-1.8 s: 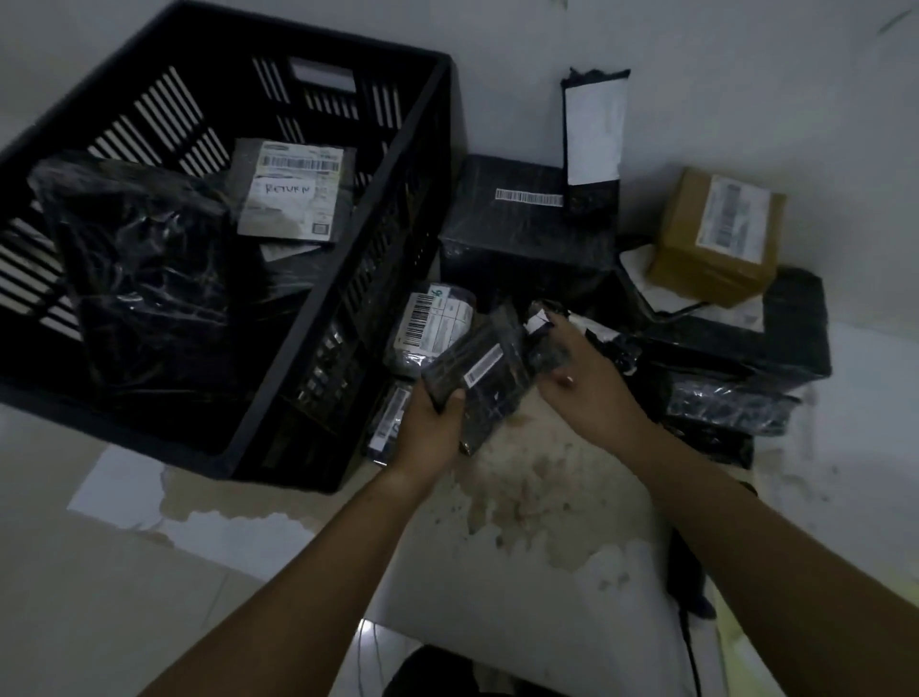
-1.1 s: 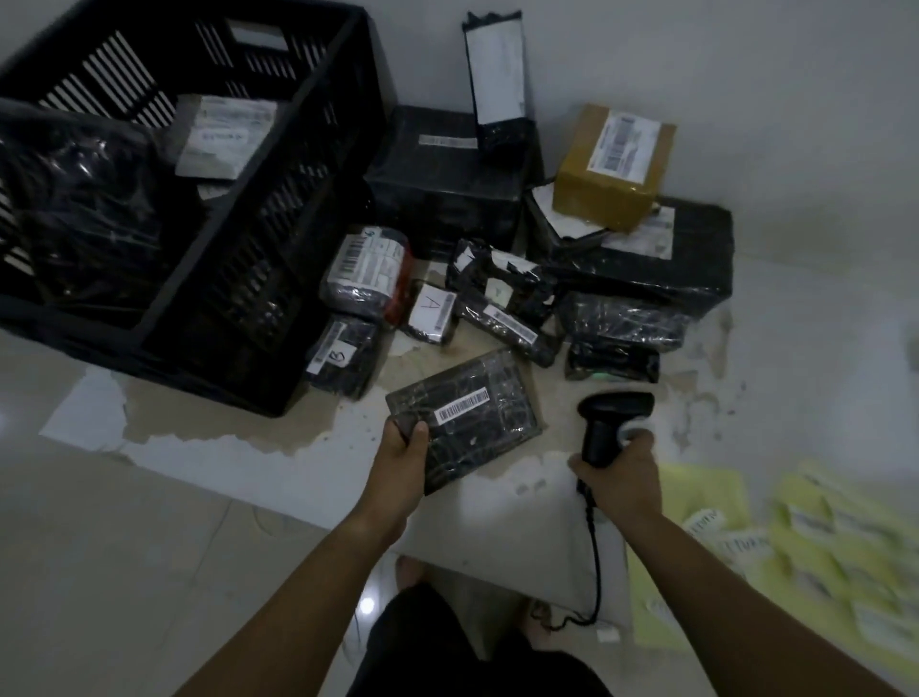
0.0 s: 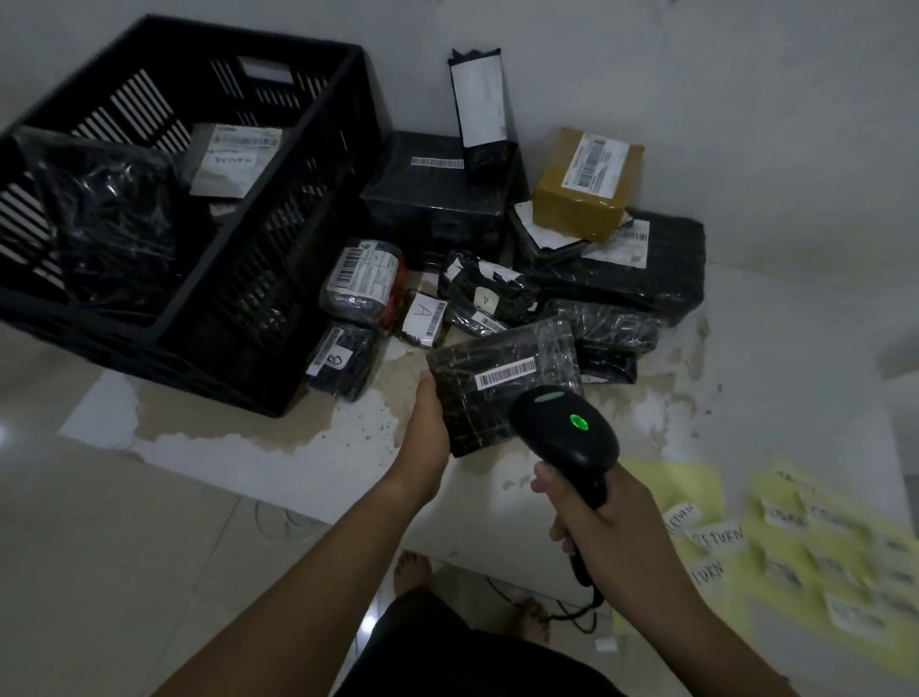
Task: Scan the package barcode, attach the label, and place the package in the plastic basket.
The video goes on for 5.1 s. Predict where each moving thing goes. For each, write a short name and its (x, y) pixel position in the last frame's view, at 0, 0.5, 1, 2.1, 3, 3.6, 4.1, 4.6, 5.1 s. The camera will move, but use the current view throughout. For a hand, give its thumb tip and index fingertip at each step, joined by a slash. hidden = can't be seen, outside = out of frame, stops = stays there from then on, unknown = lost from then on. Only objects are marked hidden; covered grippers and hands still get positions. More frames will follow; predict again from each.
flat black wrapped package: (505, 384) (503, 382) (516, 458) (520, 461) (518, 453) (516, 458) (515, 459) (515, 460) (508, 454)
black handheld barcode scanner: (572, 457) (583, 447) (652, 434) (650, 406) stops
white RETURN label: hidden hidden (645, 539) (648, 541) (519, 482) (509, 477) (512, 477) (510, 478) (505, 471)
left hand: (425, 368)/(480, 372) (464, 371)/(476, 369) (492, 460)/(478, 437) (484, 464)/(485, 433) (487, 446)/(480, 414) (486, 466)/(472, 426) (492, 462)/(470, 430) (494, 467)/(470, 429) (479, 463)/(469, 426)
right hand: (549, 469)/(545, 475) (554, 461)/(563, 453) (621, 427)/(654, 431) (637, 545)/(644, 533) (516, 470)/(513, 465) (503, 472)/(510, 461) (523, 482)/(530, 452) (512, 565)/(527, 485) (522, 536)/(540, 460)

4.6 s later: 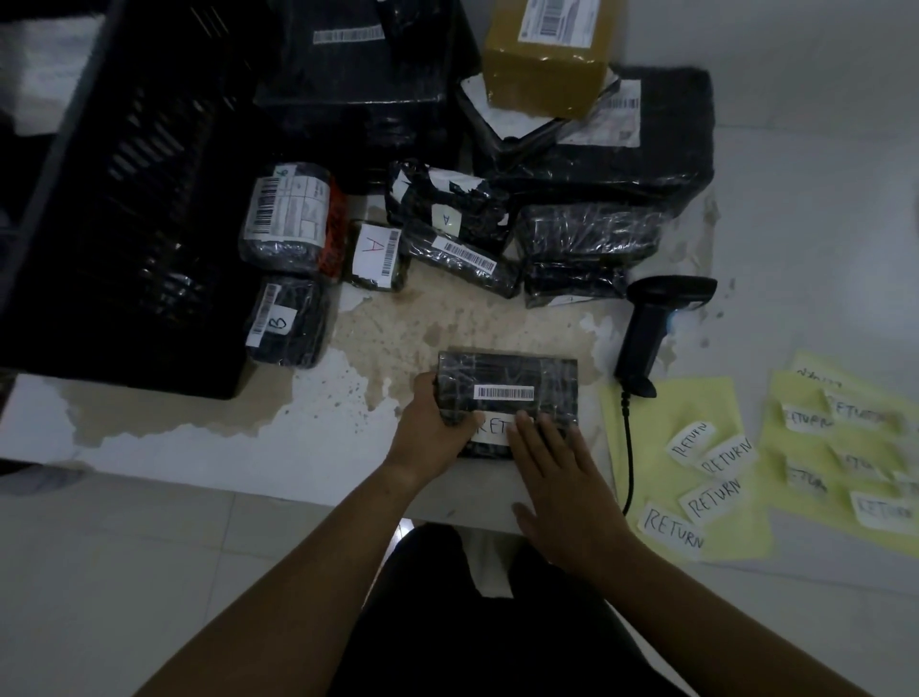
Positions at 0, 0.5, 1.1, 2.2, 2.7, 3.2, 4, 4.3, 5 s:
flat black wrapped package: (505, 402) (496, 399) (282, 174) (82, 237) (17, 233) (3, 223) stops
slim black wrapped package: (461, 259) (461, 259) (461, 259) (461, 259) (461, 259) (461, 259) (470, 288) (469, 304) (416, 280)
black handheld barcode scanner: (653, 323) (653, 323) (653, 323) (653, 323) (653, 323) (653, 323) (655, 323) (671, 328) (470, 367)
white RETURN label: (500, 428) (492, 426) (221, 215) (13, 227) outside outside hidden hidden hidden
left hand: (481, 418)/(449, 379) (464, 418)/(447, 377) outside outside outside (261, 206)/(264, 148) (426, 294)/(422, 252) (441, 331)/(428, 297) (308, 272)/(367, 277)
right hand: (515, 515)/(521, 430) (521, 488)/(532, 405) (385, 238)/(353, 219) (24, 161)/(14, 101) (6, 167)/outside (427, 301)/(415, 227) (619, 331)/(665, 322) (645, 339)/(673, 321) (437, 388)/(444, 406)

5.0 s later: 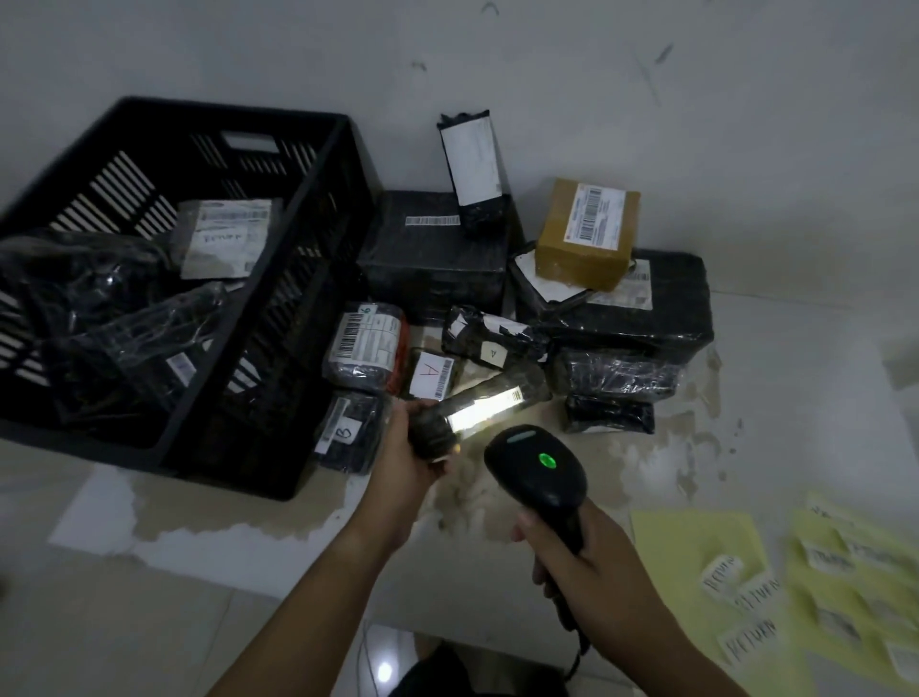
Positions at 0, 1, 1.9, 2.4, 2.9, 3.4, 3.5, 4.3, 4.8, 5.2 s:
slim black wrapped package: (481, 410) (461, 404) (456, 400) (468, 397) (473, 396) (469, 391) (467, 390) (458, 384) (481, 438) (501, 506)
black handheld barcode scanner: (546, 496) (543, 517) (543, 534) (530, 489) (529, 483) (529, 482) (533, 490) (551, 531) (589, 484) (600, 476)
left hand: (399, 400)/(444, 406) (380, 391)/(427, 396) (373, 386)/(422, 391) (380, 383)/(431, 395) (381, 380)/(435, 393) (378, 378)/(432, 387) (377, 377)/(430, 385) (368, 371)/(421, 382) (459, 456)/(445, 436) (477, 509)/(465, 489)
right hand: (519, 512)/(520, 528) (522, 538)/(516, 544) (517, 542)/(517, 566) (507, 501)/(505, 509) (505, 491)/(500, 496) (511, 501)/(503, 506) (514, 509)/(506, 515) (521, 559)/(510, 560) (554, 491)/(581, 486) (571, 476)/(607, 478)

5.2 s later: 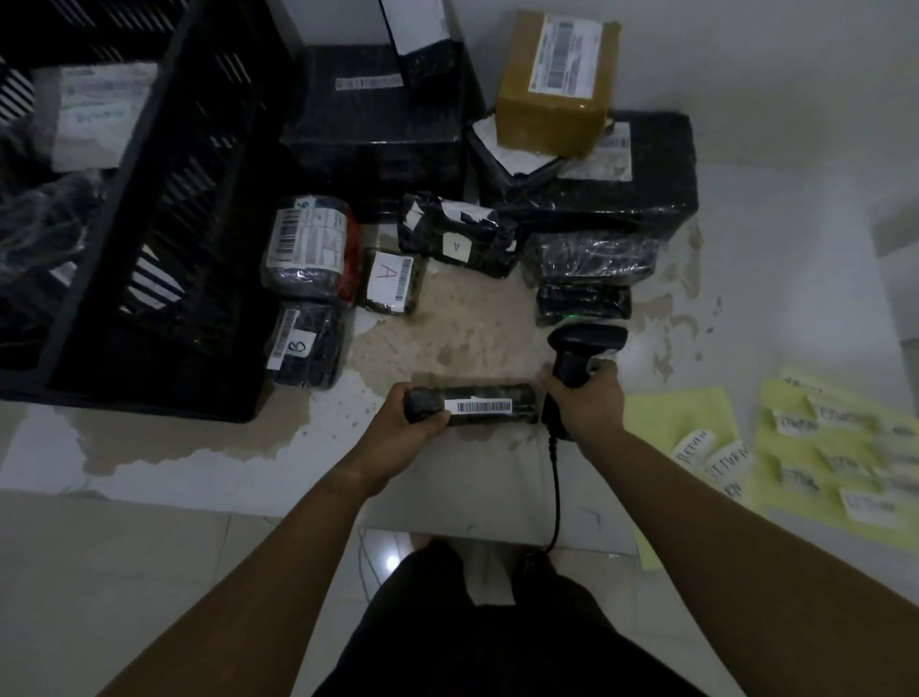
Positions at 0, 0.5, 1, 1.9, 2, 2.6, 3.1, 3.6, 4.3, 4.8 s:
slim black wrapped package: (471, 404) (470, 415) (470, 417) (470, 415) (469, 414) (469, 415) (471, 410) (474, 407) (472, 384) (162, 155)
white RETURN label: (692, 448) (692, 448) (709, 439) (468, 428) (466, 427) (469, 419) (469, 411) (472, 406) (468, 384) (174, 149)
left hand: (446, 409)/(433, 391) (447, 422)/(437, 405) (449, 427)/(429, 403) (428, 412)/(423, 398) (431, 411)/(423, 398) (451, 414)/(429, 402) (451, 412)/(419, 410) (455, 411)/(452, 403) (433, 393)/(444, 375) outside
right hand: (544, 368)/(581, 367) (700, 435)/(714, 408) (714, 433)/(720, 436) (475, 430)/(492, 434) (474, 428)/(490, 431) (475, 414)/(498, 422) (493, 415)/(489, 405) (498, 414)/(498, 399) (500, 399)/(492, 366) (233, 170)/(192, 100)

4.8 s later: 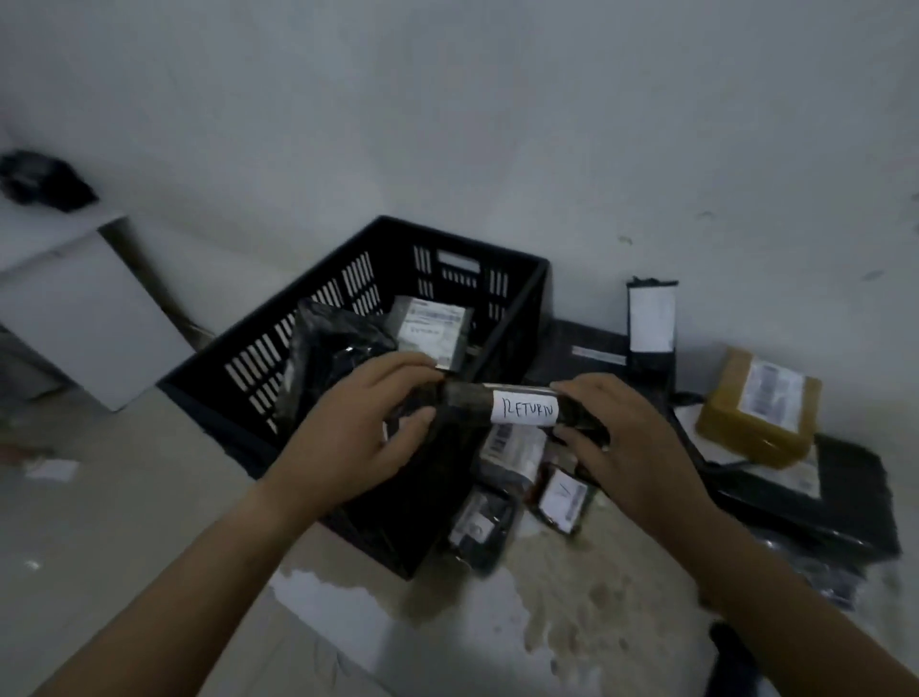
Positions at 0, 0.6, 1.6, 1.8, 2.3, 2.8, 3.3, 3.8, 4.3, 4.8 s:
slim black wrapped package: (510, 405) (406, 448) (407, 473) (407, 473) hidden hidden hidden hidden hidden hidden
small black package marked B: (480, 527) (480, 527) (480, 527) (481, 533) (558, 595) (622, 640) (643, 634) (645, 616) (639, 604) (637, 600)
black handheld barcode scanner: (732, 664) (732, 664) (732, 664) (732, 664) (732, 664) (745, 690) outside outside outside outside
white RETURN label: (524, 408) (410, 446) (403, 479) (403, 479) hidden hidden hidden hidden hidden hidden
left hand: (431, 410)/(440, 380) (323, 449)/(298, 467) (460, 615)/(455, 611) (467, 568)/(463, 575) (540, 598)/(525, 579) (628, 652)/(596, 622) (611, 601)/(637, 608) (610, 595)/(635, 593) (601, 583)/(624, 579) (600, 579)/(625, 576)
right hand: (559, 435)/(556, 393) (439, 403)/(412, 407) (501, 528)/(516, 515) (507, 531)/(523, 512) (665, 656)/(679, 643) outside/(756, 693) outside outside outside outside

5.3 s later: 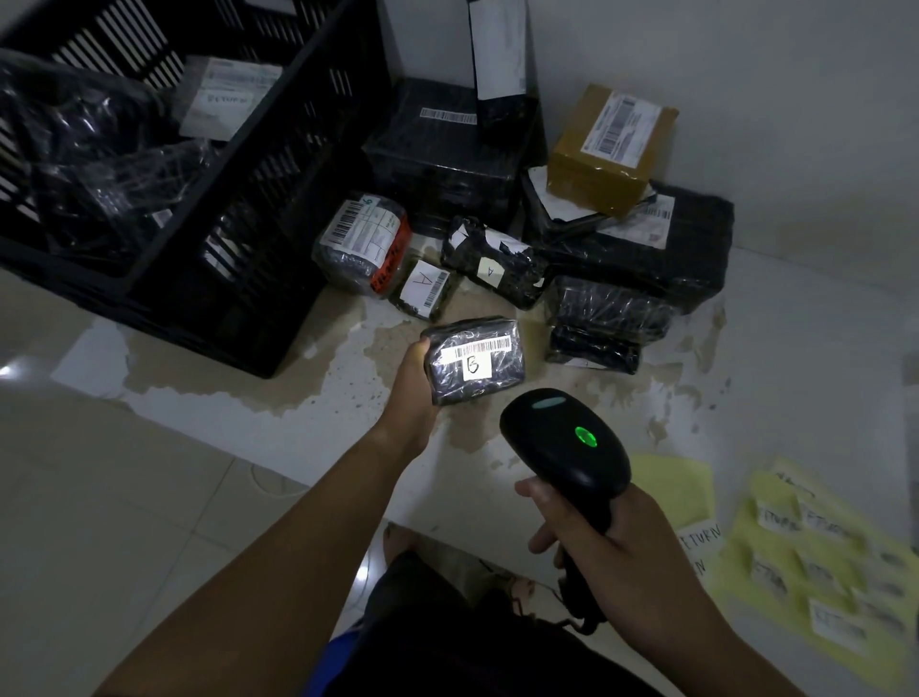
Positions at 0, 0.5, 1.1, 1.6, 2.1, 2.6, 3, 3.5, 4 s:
small black package marked B: (474, 359) (482, 355) (477, 352) (473, 354) (468, 354) (464, 352) (468, 352) (486, 343) (484, 339)
black handheld barcode scanner: (574, 473) (537, 421) (547, 438) (558, 461) (562, 478) (562, 491) (563, 474) (528, 410) (530, 409)
right hand: (540, 488)/(527, 493) (502, 425)/(508, 449) (508, 443)/(507, 460) (527, 470)/(513, 476) (533, 496)/(509, 491) (533, 515)/(510, 520) (526, 488)/(519, 497) (490, 416)/(505, 443) (493, 417)/(502, 436)

